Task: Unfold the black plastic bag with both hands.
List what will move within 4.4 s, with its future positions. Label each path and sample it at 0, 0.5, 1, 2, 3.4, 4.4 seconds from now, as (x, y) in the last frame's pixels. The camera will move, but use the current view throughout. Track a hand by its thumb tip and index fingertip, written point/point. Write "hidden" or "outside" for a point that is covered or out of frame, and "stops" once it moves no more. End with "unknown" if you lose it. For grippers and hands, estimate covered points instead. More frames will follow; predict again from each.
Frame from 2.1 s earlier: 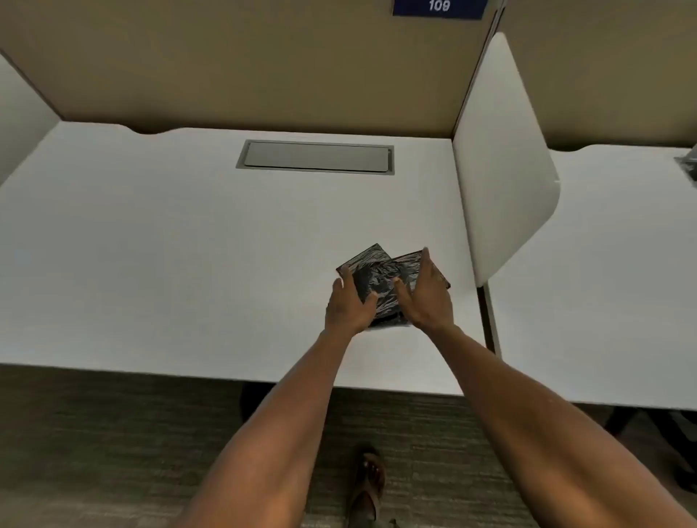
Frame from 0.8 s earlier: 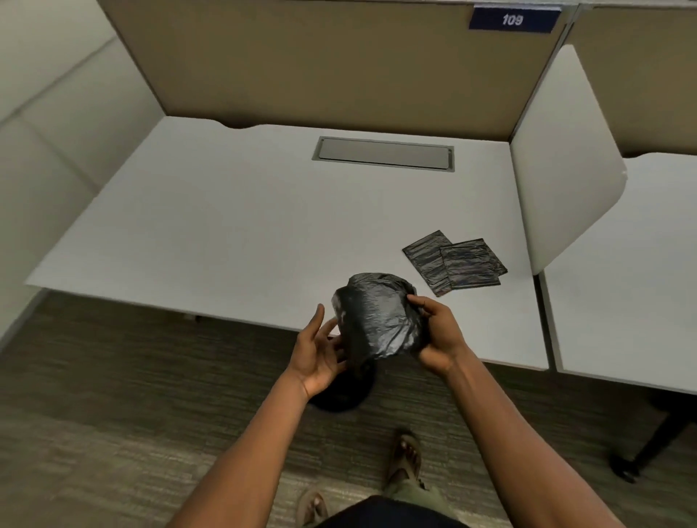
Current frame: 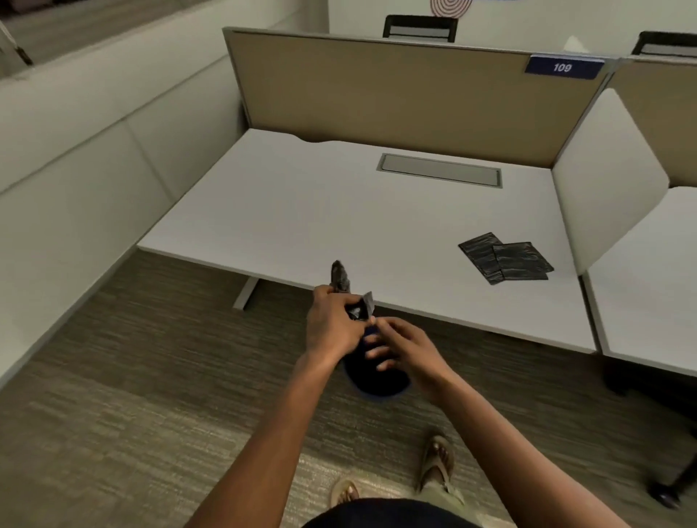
black plastic bag: (348, 296) (369, 330) (388, 330) (396, 354) (392, 372) (375, 376)
left hand: (371, 317)/(357, 296) (362, 317)/(356, 310) (297, 378)/(298, 376) (389, 350)/(349, 305) (366, 371)/(371, 368) (306, 330)/(317, 346)
right hand: (378, 320)/(369, 326) (385, 319)/(378, 320) (448, 297)/(436, 295) (400, 291)/(402, 313) (426, 328)/(422, 316) (434, 332)/(424, 329)

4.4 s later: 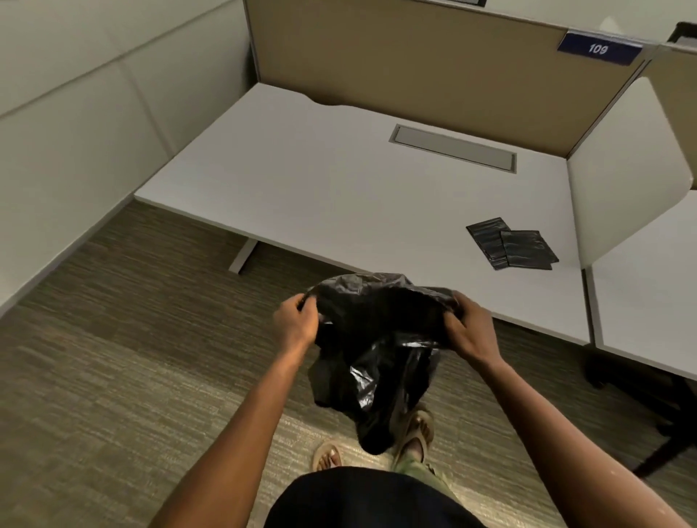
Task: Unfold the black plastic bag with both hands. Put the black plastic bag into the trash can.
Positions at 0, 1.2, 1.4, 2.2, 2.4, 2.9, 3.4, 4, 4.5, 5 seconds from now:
black plastic bag: (378, 348) (395, 371) (410, 376) (422, 350) (420, 330) (386, 337) (389, 366) (374, 349) (373, 337) (372, 325)
left hand: (312, 296)/(322, 313) (353, 325)/(364, 327) (402, 326)/(408, 332) (362, 333)/(368, 325) (361, 326)/(363, 311) (350, 361)/(352, 345) (345, 373)/(341, 362) (325, 334)/(328, 333) (341, 325)/(342, 318) (337, 308)/(336, 311)
right hand: (442, 310)/(432, 306) (446, 406)/(457, 390) (428, 378)/(435, 331) (459, 318)/(449, 306) (457, 309)/(447, 298) (421, 355)/(413, 346) (416, 346)/(407, 337) (398, 320)/(398, 319) (390, 306)/(384, 301) (387, 297)/(382, 291)

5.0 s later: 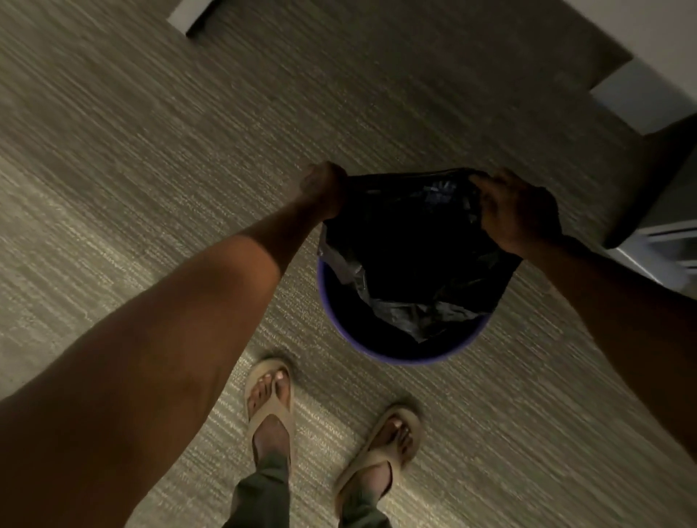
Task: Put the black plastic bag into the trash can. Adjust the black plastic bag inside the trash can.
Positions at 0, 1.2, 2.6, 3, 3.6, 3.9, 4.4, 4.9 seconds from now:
black plastic bag: (414, 250) (411, 260) (406, 269) (404, 270) (408, 270) (406, 260) (399, 266) (411, 265)
left hand: (345, 182)/(342, 188) (359, 329)/(370, 314) (334, 346)/(334, 332) (323, 359)/(332, 339) (329, 227)/(323, 237) (405, 337)/(399, 322) (394, 330)/(389, 320) (371, 246)/(396, 215)
right hand: (481, 197)/(474, 176) (458, 298)/(486, 285) (457, 343)/(463, 321) (436, 355)/(444, 339) (484, 294)/(494, 287) (418, 299)/(405, 285) (395, 244)/(401, 243) (417, 329)/(417, 288)

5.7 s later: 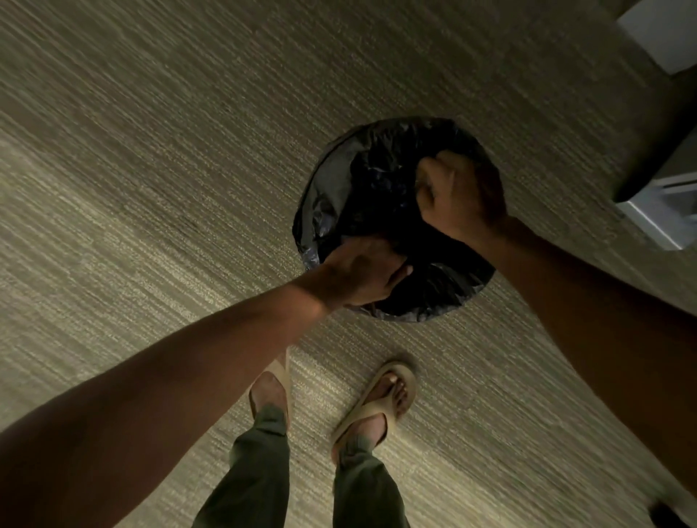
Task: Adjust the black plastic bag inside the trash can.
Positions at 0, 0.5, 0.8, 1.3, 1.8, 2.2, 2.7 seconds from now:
black plastic bag: (396, 218) (407, 220) (413, 218) (405, 218) (366, 199) (182, 82) (79, 36)
round blue trash can: (399, 221) (399, 221) (399, 221) (405, 220) (362, 200) (174, 83) (68, 36)
left hand: (408, 266)/(392, 260) (374, 178)/(371, 175) (331, 198)/(322, 178) (303, 215)/(287, 205) (277, 231)/(274, 219) (104, 159)/(107, 149) (24, 112)/(33, 104)
right hand: (426, 185)/(429, 180) (411, 285)/(417, 264) (477, 225)/(506, 199) (507, 252)/(526, 254) (440, 245)/(436, 242) (281, 111)/(287, 97) (159, 62)/(150, 40)

